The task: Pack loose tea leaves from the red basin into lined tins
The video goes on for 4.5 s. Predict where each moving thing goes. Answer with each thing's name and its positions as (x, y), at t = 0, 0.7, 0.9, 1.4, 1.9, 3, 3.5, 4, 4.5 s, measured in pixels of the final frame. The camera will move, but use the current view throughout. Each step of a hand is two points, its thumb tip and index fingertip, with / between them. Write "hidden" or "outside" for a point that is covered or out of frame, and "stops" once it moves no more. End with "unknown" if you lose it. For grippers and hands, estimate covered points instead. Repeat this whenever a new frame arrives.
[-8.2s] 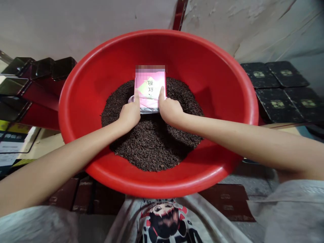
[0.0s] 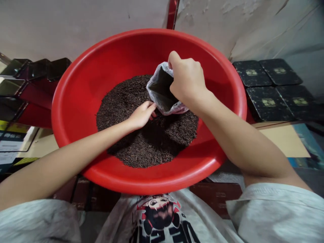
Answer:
pink-red tea tin: (169, 91) (174, 111) (179, 104) (175, 110) (176, 106) (172, 107) stops
clear plastic liner bag: (165, 90) (162, 114) (158, 114) (160, 112) (163, 110) (162, 111) stops
left hand: (153, 105)/(156, 108) (123, 117)/(116, 118) (126, 120)/(120, 120) (130, 123)/(124, 125) (129, 122)/(124, 125) (145, 107)/(152, 111) (128, 122)/(123, 127) unknown
right hand: (179, 76)/(167, 69) (162, 110)/(163, 100) (160, 104)/(159, 105) (153, 104)/(155, 99) (168, 87)/(181, 86) (165, 88)/(179, 86) (164, 88)/(178, 87) stops

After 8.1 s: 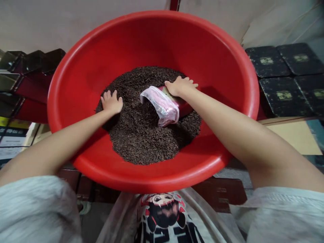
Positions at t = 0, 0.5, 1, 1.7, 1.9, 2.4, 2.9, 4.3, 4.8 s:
pink-red tea tin: (173, 101) (172, 102) (173, 102) (172, 102) (172, 102) (174, 103) (174, 102) (174, 104) (169, 82)
clear plastic liner bag: (161, 105) (160, 106) (162, 106) (160, 105) (161, 105) (164, 106) (162, 104) (164, 104) (168, 70)
left hand: (121, 98)/(117, 93) (133, 114)/(134, 116) unknown

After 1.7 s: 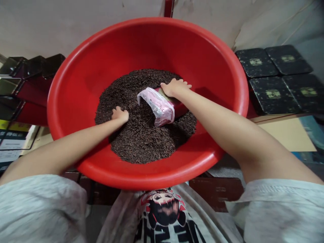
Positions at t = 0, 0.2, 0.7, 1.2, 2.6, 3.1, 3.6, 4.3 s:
pink-red tea tin: (169, 103) (169, 102) (170, 103) (170, 102) (170, 104) (163, 83) (148, 100) (150, 78)
clear plastic liner bag: (157, 106) (158, 106) (161, 106) (160, 105) (161, 104) (162, 72) (147, 90) (151, 75)
left hand: (125, 111)/(122, 109) (131, 117)/(130, 118) (147, 93)/(157, 97) (125, 109)/(117, 109) (142, 100)/(144, 104) (137, 51)/(125, 67) (124, 85)/(122, 98) (143, 100)/(137, 78)

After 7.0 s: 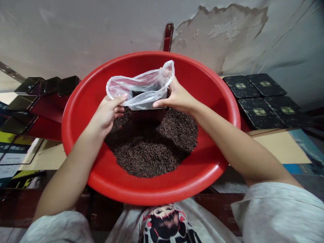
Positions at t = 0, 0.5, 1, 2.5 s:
pink-red tea tin: (149, 108) (149, 108) (149, 108) (157, 105)
clear plastic liner bag: (143, 89) (143, 87) (152, 93) (145, 91)
left hand: (130, 97)/(122, 98) (94, 79)/(84, 71) (154, 102)/(150, 93) (143, 104)/(159, 108)
right hand: (150, 104)/(151, 73) (152, 89)/(153, 84) (149, 100)/(153, 99) (155, 118)/(152, 102)

